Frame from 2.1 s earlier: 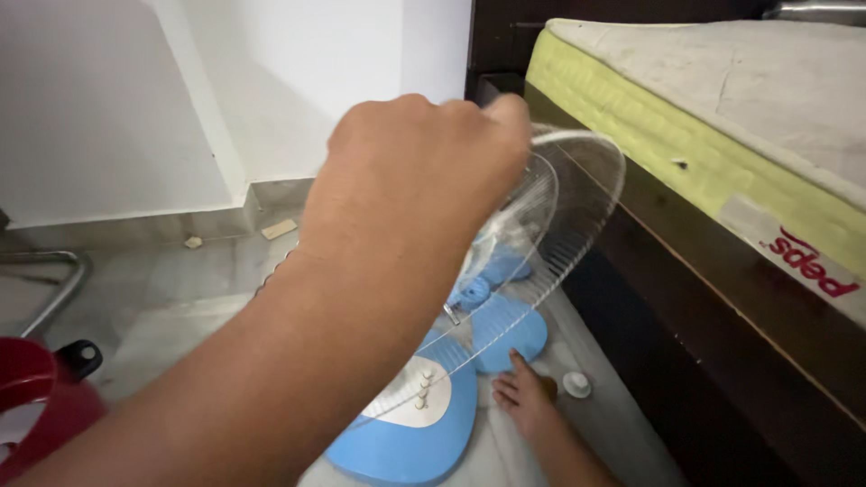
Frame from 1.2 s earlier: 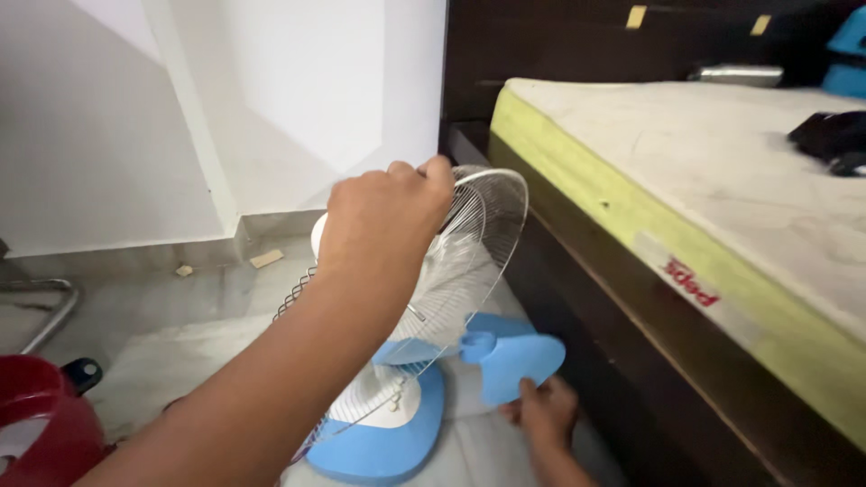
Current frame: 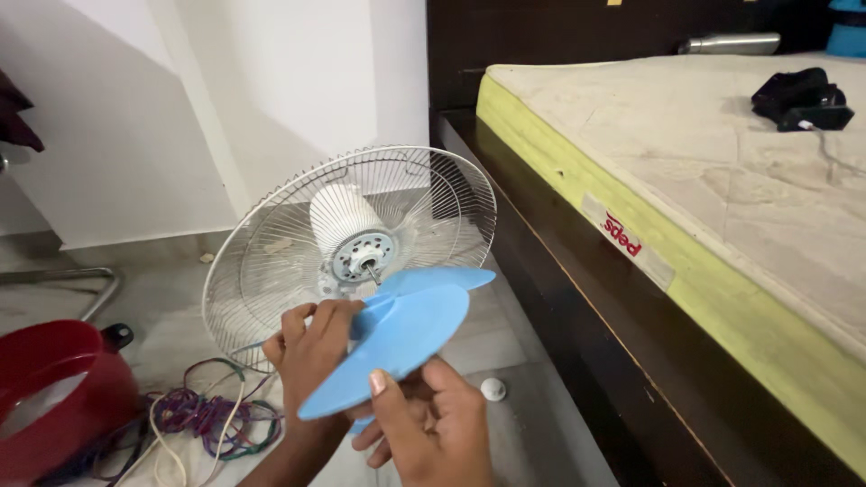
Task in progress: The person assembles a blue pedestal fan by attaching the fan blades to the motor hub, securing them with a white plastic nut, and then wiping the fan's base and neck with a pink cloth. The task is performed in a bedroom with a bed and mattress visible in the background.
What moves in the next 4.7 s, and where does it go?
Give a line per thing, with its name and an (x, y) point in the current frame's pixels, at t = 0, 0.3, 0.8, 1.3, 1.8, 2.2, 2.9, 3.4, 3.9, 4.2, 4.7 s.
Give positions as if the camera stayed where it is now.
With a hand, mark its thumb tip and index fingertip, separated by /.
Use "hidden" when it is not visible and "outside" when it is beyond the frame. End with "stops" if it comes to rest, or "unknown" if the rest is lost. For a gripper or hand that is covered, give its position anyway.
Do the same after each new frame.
blue three-blade fan propeller: (392, 331) (383, 316) (405, 322) (397, 343) (434, 328) (409, 282) (410, 253) (378, 249) (360, 240) (342, 228) (296, 205)
left hand: (372, 352)/(359, 309) (363, 312)/(369, 335) (344, 316)/(362, 339) (395, 359)/(402, 372) (369, 414)/(380, 372) (389, 322)/(384, 308) (383, 340)/(374, 305) (375, 327)/(363, 302) (363, 322)/(362, 293) (369, 317)/(360, 292) (358, 320)/(358, 295)
right hand: (376, 378)/(370, 370) (426, 358)/(419, 362) (556, 356)/(548, 378) (459, 364)/(410, 346) (435, 328)/(430, 346) (411, 304)/(416, 303) (407, 318)/(404, 310) (402, 317)/(396, 302) (399, 317)/(400, 296) (403, 314)/(405, 300) (411, 312)/(416, 305)

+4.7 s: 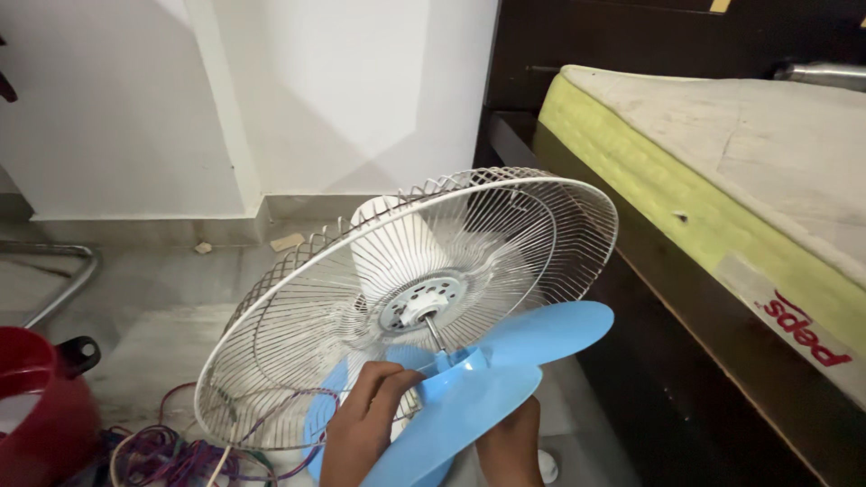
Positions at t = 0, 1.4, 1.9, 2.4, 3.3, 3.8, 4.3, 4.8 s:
blue three-blade fan propeller: (460, 372) (449, 355) (455, 355) (469, 350) (450, 341) (457, 348) (449, 335) (459, 353)
left hand: (414, 413)/(416, 376) (442, 395)/(411, 374) (447, 375)/(419, 357) (459, 371)/(430, 345) (431, 421)/(413, 379) (453, 396)/(502, 339) (425, 363)/(483, 327) (447, 256)/(412, 138)
right hand: (471, 388)/(475, 376) (465, 368)/(468, 358) (475, 388)/(480, 373) (472, 383)/(474, 371) (450, 349)/(439, 363) (459, 349)/(446, 376) (532, 334)/(533, 338) (467, 375)/(490, 334)

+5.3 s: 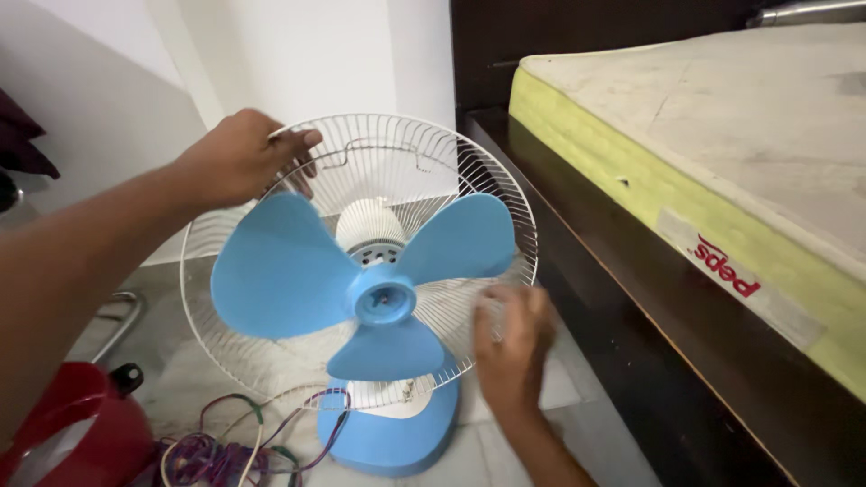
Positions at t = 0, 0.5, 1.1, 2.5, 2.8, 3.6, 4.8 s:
blue three-blade fan propeller: (380, 296) (380, 296) (380, 296) (391, 314) (381, 304) (380, 360) (365, 331)
blue and white fan body with wire guard: (376, 254) (374, 244) (388, 250) (404, 273) (396, 265) (341, 312) (353, 268)
left hand: (319, 135)/(305, 177) (314, 119)/(303, 162) (353, 112)/(327, 157) (411, 362)/(403, 273) (385, 338)/(409, 279) (380, 399)/(388, 341) (363, 375)/(407, 312)
right hand: (479, 309)/(489, 297) (468, 329)/(465, 329) (510, 374)/(494, 384) (533, 339)/(498, 356) (533, 321)/(500, 334) (544, 294)/(510, 333) (540, 295)/(514, 291)

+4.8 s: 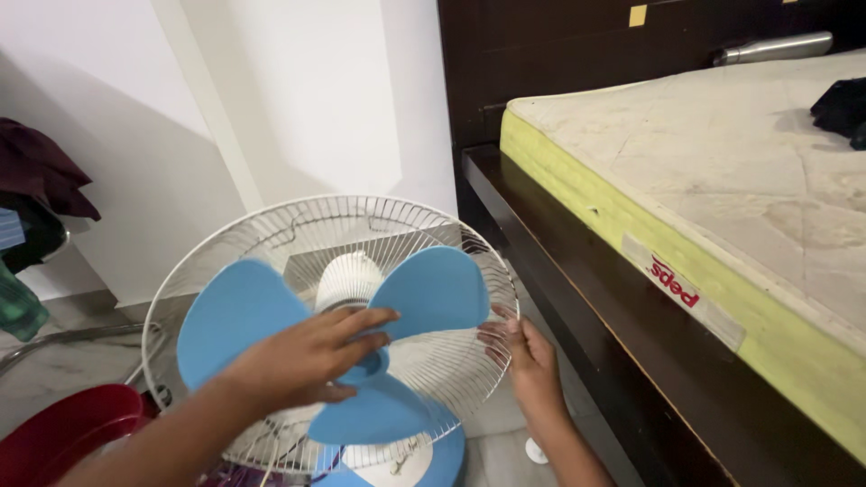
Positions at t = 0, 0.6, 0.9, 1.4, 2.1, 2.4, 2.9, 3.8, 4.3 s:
blue three-blade fan propeller: (357, 356) (377, 297) (388, 284) (410, 264) (410, 264) (410, 264) (409, 258) (341, 320) (358, 340)
blue and white fan body with wire guard: (349, 298) (406, 275) (421, 295) (441, 275) (440, 279) (445, 260) (444, 255) (335, 282) (360, 307)
left hand: (355, 394)/(393, 338) (364, 342)/(376, 338) (387, 377)/(426, 334) (336, 374)/(339, 374) (347, 305)/(338, 267) (385, 306)/(382, 270) (415, 279)/(384, 243) (330, 342)/(323, 304) (332, 345)/(352, 311)
right hand: (511, 319)/(490, 316) (497, 354)/(496, 332) (503, 360)/(499, 327) (506, 354)/(506, 327) (504, 354)/(506, 329) (504, 355)/(504, 328) (505, 358)/(505, 325) (481, 291)/(473, 280) (498, 355)/(490, 300)

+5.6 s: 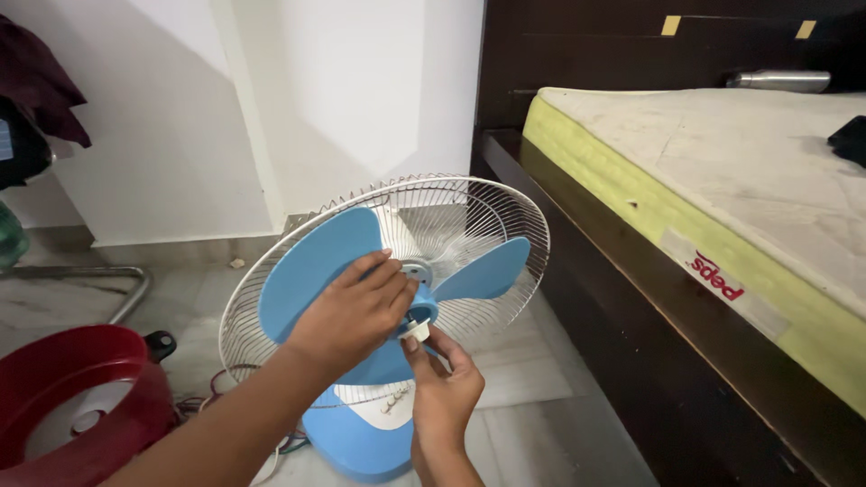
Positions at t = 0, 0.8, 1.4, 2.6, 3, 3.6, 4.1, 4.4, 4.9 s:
left hand: (391, 310)/(410, 277) (389, 314)/(409, 281) (388, 313)/(408, 281) (385, 337)/(401, 285) (396, 322)/(396, 290) (381, 341)/(396, 291) (377, 324)/(400, 290) (389, 337)/(400, 292) (380, 324)/(399, 292)
right hand: (408, 341)/(421, 327) (433, 325)/(410, 342) (404, 346)/(416, 326) (422, 335)/(407, 352) (420, 330)/(406, 348) (401, 335)/(412, 333) (398, 349)/(407, 330) (403, 339)/(409, 337) (397, 353)/(408, 335)

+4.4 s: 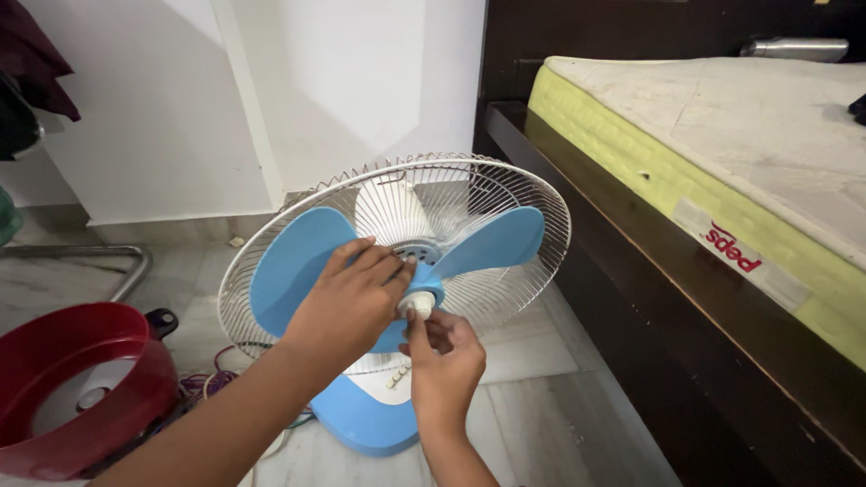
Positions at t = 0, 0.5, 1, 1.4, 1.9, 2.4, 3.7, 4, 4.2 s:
left hand: (399, 311)/(410, 265) (390, 298)/(409, 265) (387, 301)/(408, 266) (392, 304)/(407, 266) (384, 302)/(406, 260) (389, 301)/(406, 265) (389, 303)/(408, 265) (394, 301)/(411, 261) (399, 288)/(411, 250)
right hand: (413, 313)/(419, 312) (408, 328)/(420, 309) (410, 326)/(423, 315) (408, 318)/(425, 308) (412, 315)/(425, 310) (437, 308)/(413, 321) (417, 321)/(429, 305) (406, 316)/(429, 299) (408, 302)/(429, 294)

